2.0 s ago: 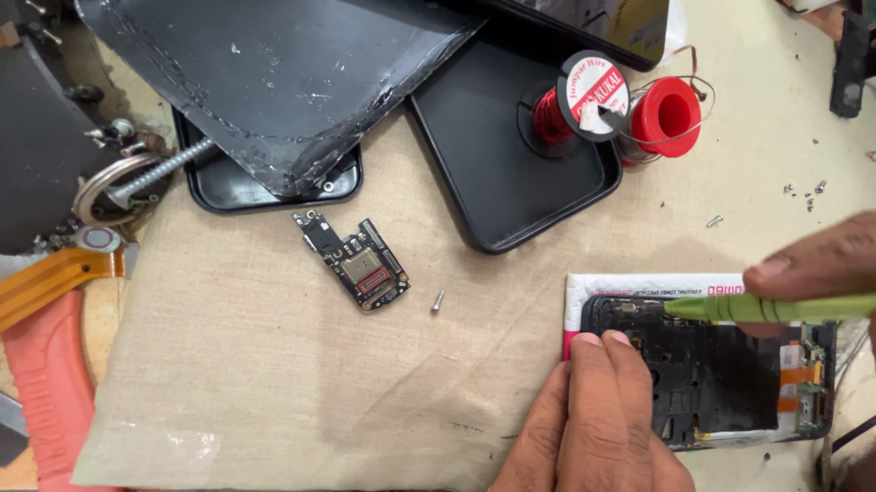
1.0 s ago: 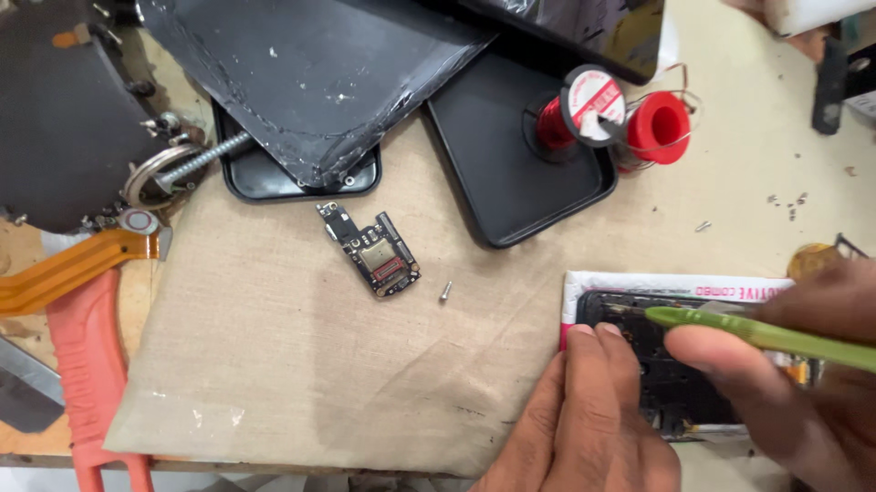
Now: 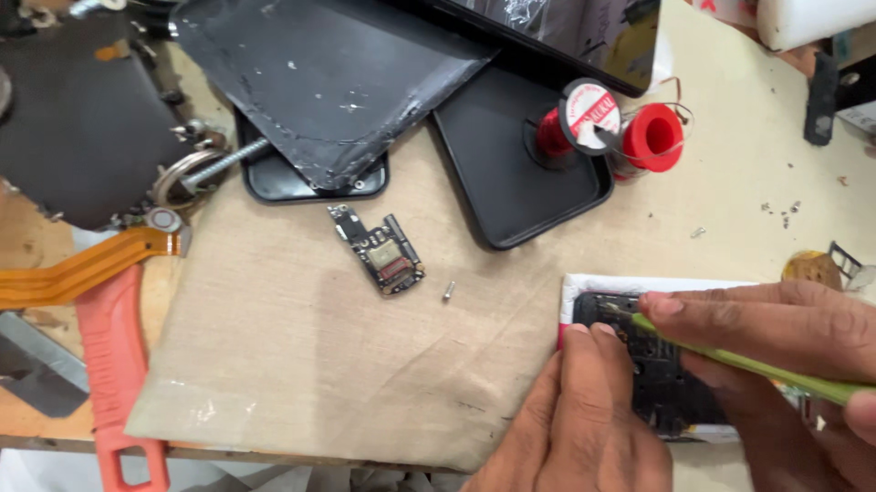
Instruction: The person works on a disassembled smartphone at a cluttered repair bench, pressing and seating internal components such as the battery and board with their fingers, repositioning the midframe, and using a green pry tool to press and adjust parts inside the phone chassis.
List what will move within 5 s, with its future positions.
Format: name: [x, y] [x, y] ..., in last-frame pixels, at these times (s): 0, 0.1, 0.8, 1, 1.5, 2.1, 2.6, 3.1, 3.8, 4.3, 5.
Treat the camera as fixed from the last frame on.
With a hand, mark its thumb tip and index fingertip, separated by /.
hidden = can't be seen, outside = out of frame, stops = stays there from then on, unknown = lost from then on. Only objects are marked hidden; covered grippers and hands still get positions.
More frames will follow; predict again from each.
green screwdriver: [746, 362] [769, 304] [849, 205] [812, 202] [789, 209] [659, 302] [670, 302] [704, 299] [737, 296] [735, 292] [743, 367]
left hand: [595, 384]/[600, 402] [583, 403]/[584, 407] [577, 366]/[583, 381] [583, 373]/[602, 341] [596, 402]/[599, 383] [609, 399]/[603, 390] [607, 407]/[602, 394] [604, 402]/[618, 369] [600, 400]/[618, 344] [604, 394]/[622, 347] [607, 398]/[622, 347]
right hand: [699, 343]/[692, 309] [724, 301]/[717, 281] [793, 228]/[794, 206] [765, 224]/[765, 206] [752, 235]/[733, 225] [645, 324]/[637, 312] [655, 325]/[643, 311] [753, 272]/[738, 276] [743, 255]/[724, 270] [737, 257]/[712, 254] [711, 380]/[726, 339]

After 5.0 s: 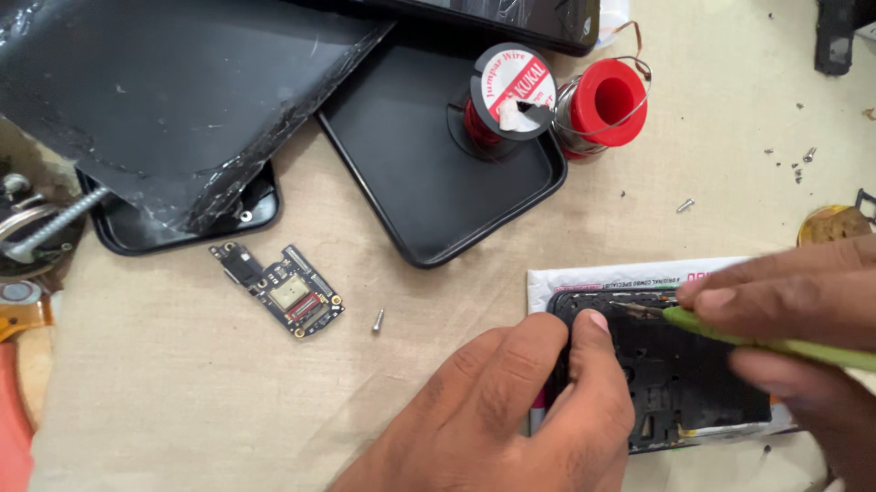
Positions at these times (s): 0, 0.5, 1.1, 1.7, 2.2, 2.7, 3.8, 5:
green screwdriver: [766, 342] [779, 304] [778, 323] [779, 308] [784, 325] [788, 308] [824, 354] outside
left hand: [599, 407]/[609, 349] [609, 418]/[605, 351] [608, 419]/[604, 350] [601, 417]/[594, 347] [608, 422]/[594, 349] [602, 423]/[594, 350] [580, 439]/[576, 382] [574, 464]/[572, 365]
right hand: [731, 359]/[745, 311] [696, 310]/[750, 274] [737, 333]/[743, 299] [716, 334]/[727, 302] [703, 326]/[705, 267] [696, 320]/[712, 267] [729, 321]/[738, 314] [819, 164]/[817, 146]

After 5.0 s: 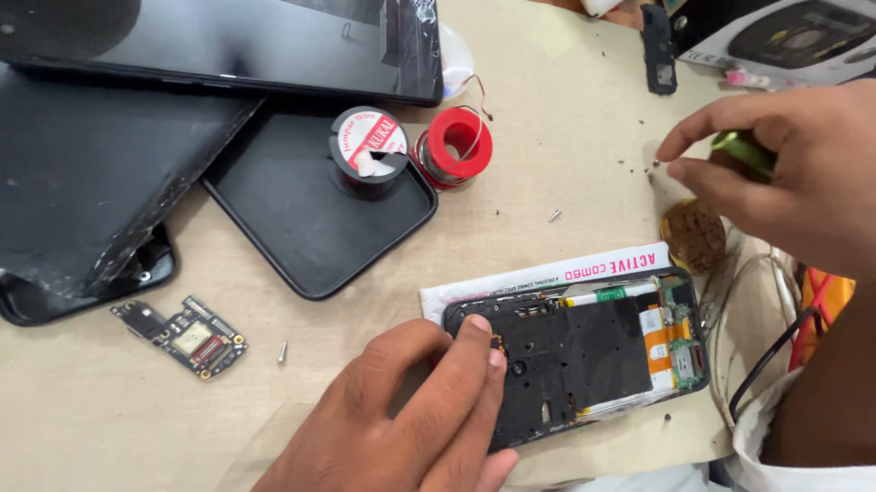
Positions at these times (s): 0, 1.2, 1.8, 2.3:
green screwdriver: [742, 150] [702, 129] [716, 352] [659, 445]
left hand: [502, 455]/[485, 363] outside/[477, 375] outside/[491, 359] [469, 438]/[483, 342]
right hand: [677, 163]/[675, 148] [643, 138]/[642, 136] [644, 343]/[637, 321] [596, 405]/[602, 388]

